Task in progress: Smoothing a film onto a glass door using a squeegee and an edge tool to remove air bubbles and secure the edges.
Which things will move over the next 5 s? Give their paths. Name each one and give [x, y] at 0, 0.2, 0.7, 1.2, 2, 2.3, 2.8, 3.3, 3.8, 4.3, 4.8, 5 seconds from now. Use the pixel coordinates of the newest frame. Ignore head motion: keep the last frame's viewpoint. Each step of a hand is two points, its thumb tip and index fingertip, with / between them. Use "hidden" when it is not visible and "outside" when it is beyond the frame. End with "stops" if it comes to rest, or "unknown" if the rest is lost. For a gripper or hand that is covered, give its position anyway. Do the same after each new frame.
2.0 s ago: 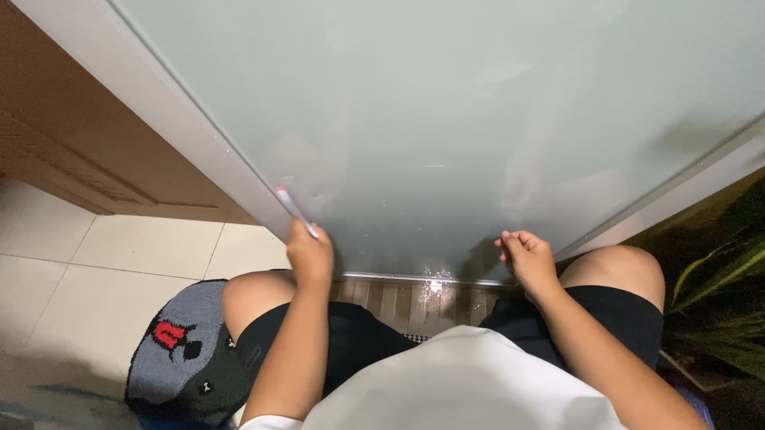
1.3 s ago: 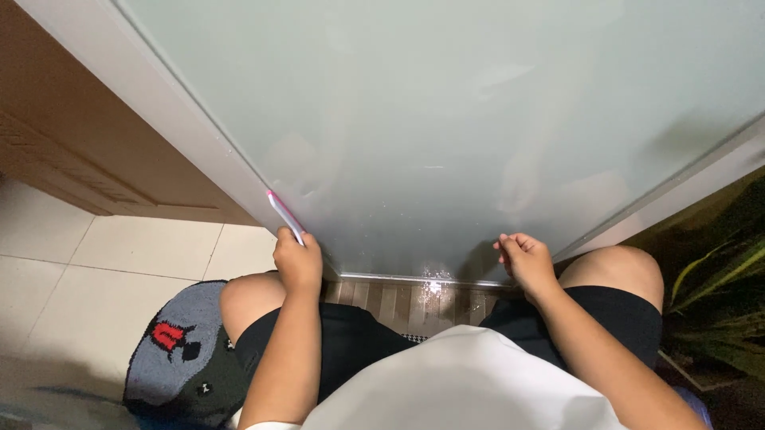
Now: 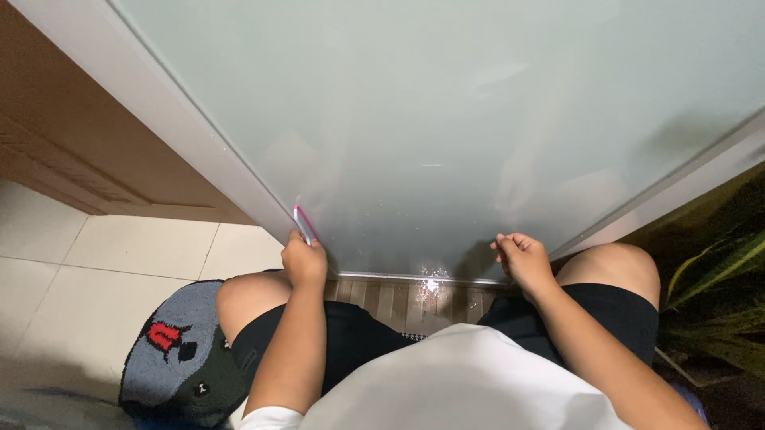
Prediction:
white squeegee with pink blade: [305, 227] [306, 228] [353, 229] [305, 232] [371, 229] [346, 234] [292, 219] [387, 218] [288, 213] [284, 212] [361, 212] [317, 205]
left hand: [311, 243]/[305, 242] [314, 242]/[309, 240] [353, 246]/[350, 244] [310, 251]/[305, 249] [362, 249]/[363, 243] [349, 251]/[344, 247] [305, 237]/[295, 233] [383, 238]/[381, 235] [307, 234]/[299, 234] [298, 225]/[291, 227] [363, 230]/[359, 234] [327, 225]/[323, 229]

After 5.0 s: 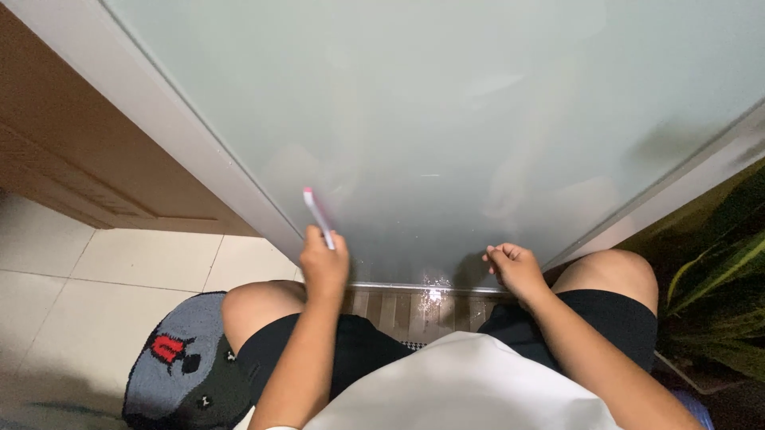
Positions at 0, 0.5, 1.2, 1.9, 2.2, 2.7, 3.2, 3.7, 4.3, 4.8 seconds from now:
white squeegee with pink blade: [319, 216] [287, 220] [419, 232] [418, 250] [396, 207] [413, 242] [398, 210] [421, 233] [337, 192] [437, 212]
left hand: [329, 235]/[325, 239] [302, 234]/[294, 234] [397, 261]/[398, 259] [400, 284]/[390, 294] [357, 259]/[361, 276] [349, 260]/[357, 272] [348, 258]/[357, 269] [343, 258]/[353, 267] [330, 247]/[346, 268] [331, 246]/[347, 267]
right hand: [489, 249]/[486, 262] [492, 250]/[489, 262] [466, 266]/[462, 273] [411, 262]/[415, 272] [392, 216]/[394, 230] [408, 247]/[413, 261] [396, 221]/[400, 232] [415, 241]/[418, 255] [347, 217]/[371, 224] [432, 230]/[450, 243]

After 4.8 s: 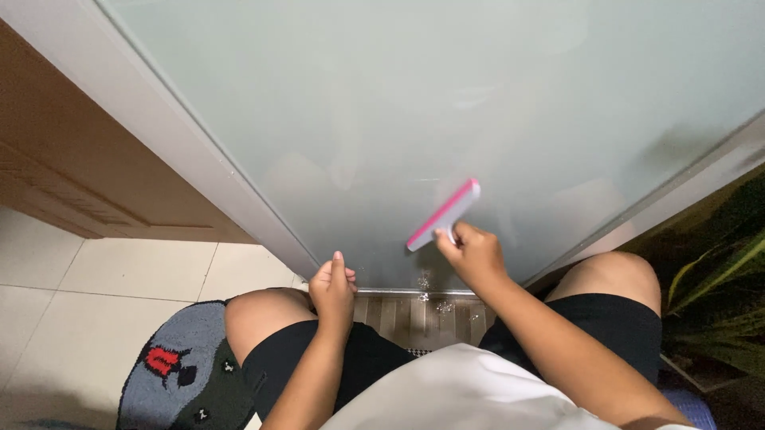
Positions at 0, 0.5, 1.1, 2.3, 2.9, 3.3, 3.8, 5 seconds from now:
white squeegee with pink blade: [443, 217] [414, 216] [365, 181] [442, 227] [421, 174] [422, 224] [382, 190] [454, 236]
right hand: [439, 236]/[457, 248] [416, 238]/[435, 248] [375, 213]/[392, 219] [440, 233]/[442, 255] [421, 183]/[418, 211] [417, 237]/[424, 256] [379, 202]/[393, 226] [448, 245]/[451, 260]

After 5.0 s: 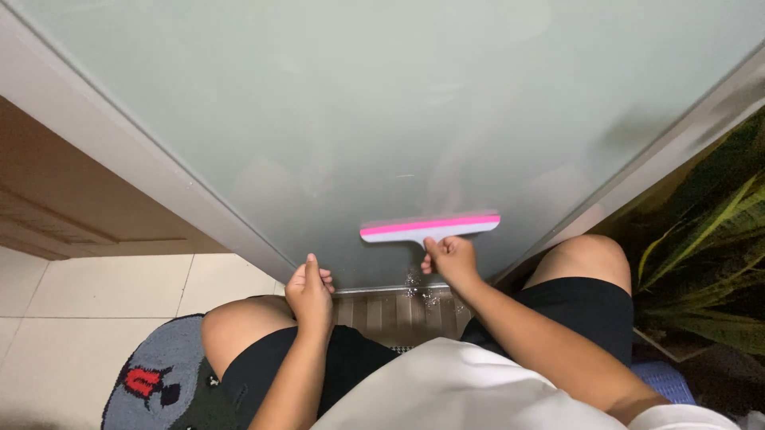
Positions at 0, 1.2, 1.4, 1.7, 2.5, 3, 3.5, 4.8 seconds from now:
white squeegee with pink blade: [429, 231] [424, 243] [441, 217] [471, 209] [407, 252] [330, 240] [408, 236] [420, 248]
left hand: [310, 257]/[328, 275] [312, 257]/[330, 276] [313, 257]/[330, 275] [313, 257]/[331, 276] [385, 304]/[381, 317] [346, 285]/[354, 294] [345, 282]/[353, 290] [342, 274]/[350, 282]
right hand: [424, 240]/[428, 254] [425, 249]/[423, 264] [445, 230]/[441, 244] [474, 217]/[459, 230] [405, 269]/[424, 278] [349, 261]/[358, 263] [414, 249]/[427, 252] [422, 254]/[420, 267]

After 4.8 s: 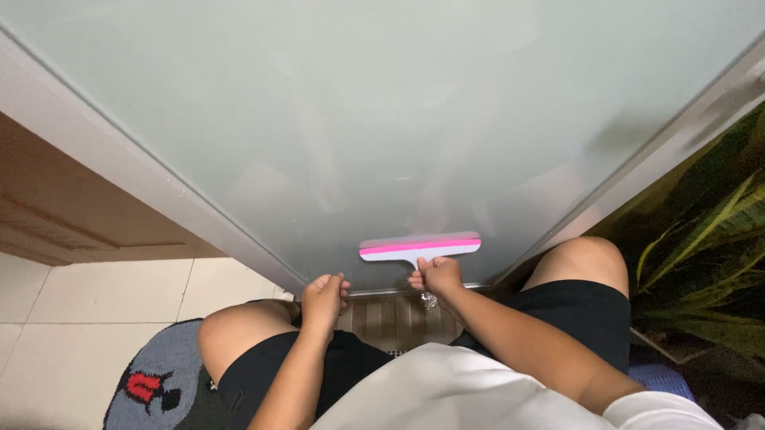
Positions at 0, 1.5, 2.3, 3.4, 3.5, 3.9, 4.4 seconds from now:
white squeegee with pink blade: [420, 251] [439, 204] [515, 39] [427, 160] [431, 158] outside [409, 162]
left hand: [341, 278]/[349, 286] [337, 265]/[344, 277] [335, 263]/[345, 274] [334, 263]/[344, 275] [334, 264]/[345, 275] [336, 265]/[345, 276] [348, 257]/[364, 263]
right hand: [422, 257]/[420, 269] [439, 214]/[446, 238] [528, 71]/[514, 95] [424, 170]/[437, 200] [427, 166]/[442, 199] outside [403, 173]/[425, 204]

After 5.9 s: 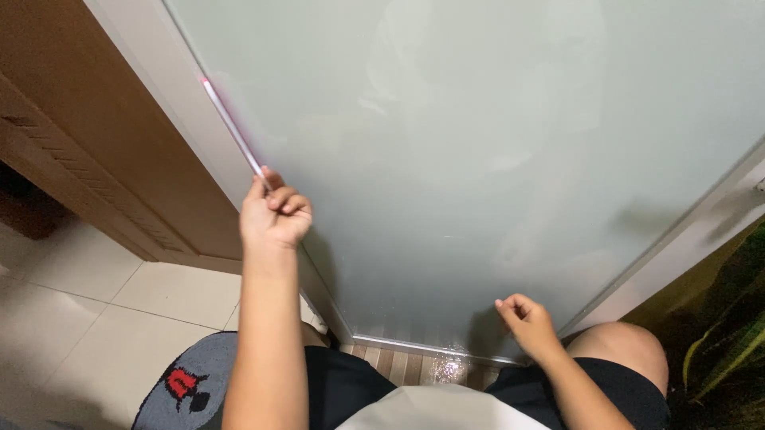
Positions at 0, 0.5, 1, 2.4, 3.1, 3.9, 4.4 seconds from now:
white squeegee with pink blade: [237, 137] [236, 138] [396, 170] [375, 18] [398, 154] [434, 158] outside
left hand: [262, 173]/[263, 172] [260, 176]/[263, 175] [390, 196]/[411, 195] [356, 14]/[347, 64] [389, 153]/[393, 184] [428, 159]/[428, 188] outside/[722, 25]
right hand: [498, 302]/[505, 318] outside [753, 164]/outside [716, 166]/outside [719, 163]/outside [727, 160]/outside [697, 154]/outside

